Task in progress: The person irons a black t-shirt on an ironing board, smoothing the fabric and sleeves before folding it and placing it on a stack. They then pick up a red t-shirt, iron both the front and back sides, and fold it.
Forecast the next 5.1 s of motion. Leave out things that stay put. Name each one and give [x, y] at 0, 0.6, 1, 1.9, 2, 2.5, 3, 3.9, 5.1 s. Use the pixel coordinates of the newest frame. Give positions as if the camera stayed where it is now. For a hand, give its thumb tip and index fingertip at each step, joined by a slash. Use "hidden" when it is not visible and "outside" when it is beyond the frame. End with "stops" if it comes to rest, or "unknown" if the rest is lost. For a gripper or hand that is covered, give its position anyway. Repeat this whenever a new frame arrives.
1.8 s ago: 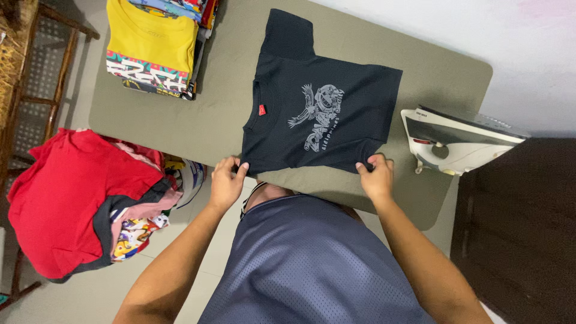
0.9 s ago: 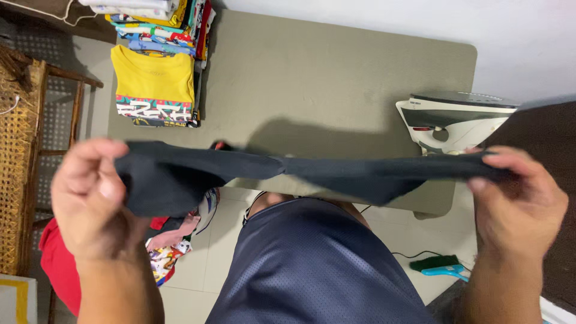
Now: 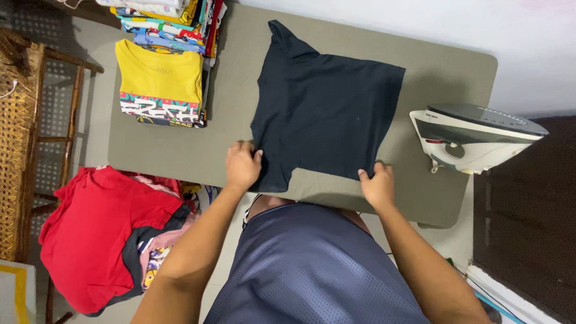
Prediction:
black t-shirt: [324, 112] [344, 40] [302, 101] [292, 121] [288, 110] stops
white and grey clothes iron: [472, 138] [472, 138] [472, 138] [472, 138] [472, 138] [376, 77] outside outside outside
left hand: [261, 151]/[250, 148] [222, 3]/[212, 11] [218, 136]/[221, 129] [211, 149]/[209, 143] [210, 124]/[204, 122] [224, 61]/[215, 60] [220, 68]/[205, 55] [221, 70]/[204, 61] [219, 70]/[204, 62]
right hand: [360, 169]/[374, 165] [491, 42]/[491, 40] [365, 160]/[364, 157] [353, 192]/[354, 188] [374, 185]/[382, 182] [411, 137]/[438, 128] [328, 35]/[342, 8] [240, 11]/outside outside

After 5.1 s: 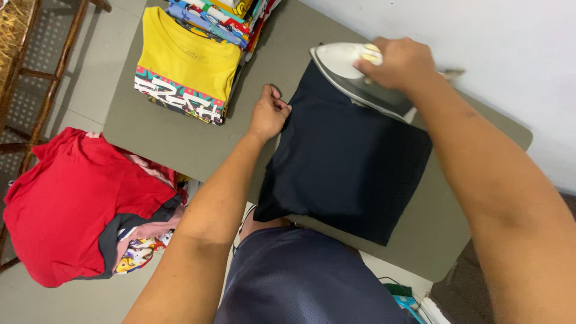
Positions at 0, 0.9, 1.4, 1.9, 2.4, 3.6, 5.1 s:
white and grey clothes iron: [360, 78] [337, 56] [348, 79] [328, 70] [348, 133] [413, 159] [370, 183]
left hand: [288, 108]/[276, 96] [341, 125]/[347, 103] [291, 137]/[289, 118] [292, 129]/[283, 110] [284, 110]/[275, 104] [301, 128]/[297, 96] [306, 234]/[304, 220]
right hand: [356, 64]/[373, 50] [331, 47]/[350, 30] [344, 76]/[363, 60] [319, 65]/[338, 46] [342, 130]/[359, 117] [417, 162]/[435, 151] [375, 182]/[378, 161]

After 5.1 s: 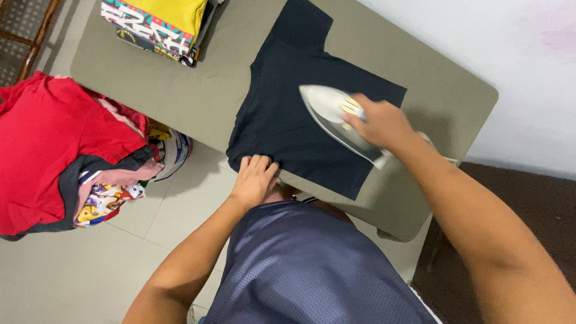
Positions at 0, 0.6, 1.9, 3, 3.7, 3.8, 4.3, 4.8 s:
black t-shirt: [301, 117] [301, 117] [308, 106] [315, 95] [306, 89] [306, 89] [296, 101] [305, 98]
white and grey clothes iron: [340, 121] [335, 127] [355, 157] [279, 126] [268, 127] [265, 127] [325, 166] [288, 144]
left hand: [279, 182]/[277, 167] [300, 199]/[313, 178] [234, 120]/[224, 118] [231, 107]/[224, 108] [226, 138]/[224, 141] [225, 136]/[222, 137] [218, 133]/[213, 132] [218, 134]/[214, 133]
right hand: [342, 114]/[348, 97] [337, 123]/[345, 105] [358, 166]/[365, 145] [276, 129]/[285, 108] [266, 135]/[273, 114] [263, 134]/[269, 112] [322, 173]/[332, 152] [281, 150]/[293, 131]

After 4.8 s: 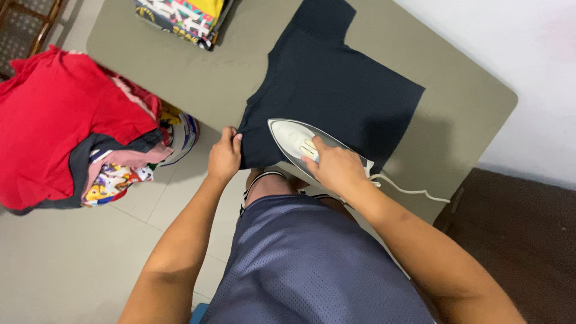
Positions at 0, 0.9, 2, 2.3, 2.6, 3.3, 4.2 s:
black t-shirt: [328, 103] [339, 116] [347, 118] [349, 113] [357, 96] [356, 82] [356, 82]
white and grey clothes iron: [311, 151] [442, 181] [491, 162] [491, 162] [491, 162] [491, 162] [487, 130]
left hand: [239, 135]/[235, 133] [286, 107]/[286, 87] [270, 118]/[263, 106] [283, 106]/[286, 78] [296, 80]/[301, 49] [309, 151]/[311, 119] [306, 134]/[302, 124]
right hand: [304, 157]/[316, 138] [457, 199]/[459, 199] [386, 171]/[405, 173] [384, 162]/[395, 162] [411, 136]/[425, 136] [421, 179]/[429, 182] [488, 161]/[499, 154]

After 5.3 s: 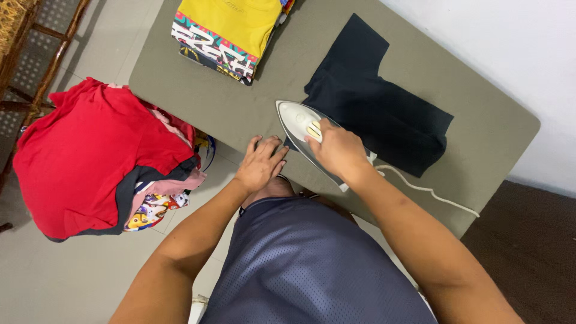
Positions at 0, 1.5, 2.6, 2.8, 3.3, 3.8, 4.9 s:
black t-shirt: [371, 108] [371, 108] [371, 108] [372, 121] [360, 131] [358, 131] [351, 138]
white and grey clothes iron: [312, 137] [311, 133] [537, 174] [524, 193] [499, 202] stops
left hand: [283, 164]/[286, 148] [260, 151]/[254, 141] [304, 102]/[294, 95] [306, 106]/[297, 104] [277, 148]/[270, 150] [281, 158]/[274, 160] [256, 168]/[267, 161]
right hand: [308, 139]/[323, 132] [308, 133]/[323, 121] [507, 187]/[524, 189] [487, 206]/[507, 207] [424, 209]/[436, 213] [406, 180]/[407, 185] [375, 220]/[383, 211]

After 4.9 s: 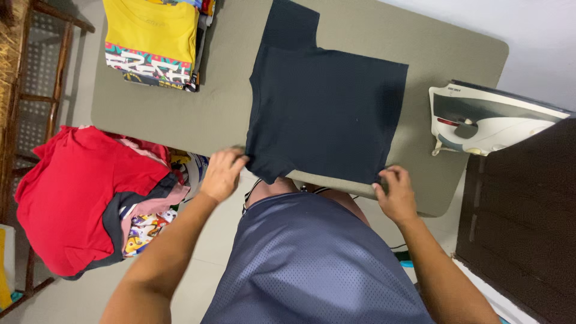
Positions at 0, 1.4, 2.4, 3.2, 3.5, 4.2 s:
black t-shirt: [322, 110] [324, 112] [325, 104] [323, 94] stops
left hand: [239, 168]/[247, 157] [248, 150]/[254, 141] [250, 130]/[252, 127] [255, 103]/[253, 90] [257, 107]/[249, 102] [258, 108]/[248, 106]
right hand: [376, 185]/[382, 173] [377, 191]/[378, 181] [405, 160]/[405, 159] [390, 134]/[399, 118] [392, 134]/[406, 119] [293, 124]/[292, 123]

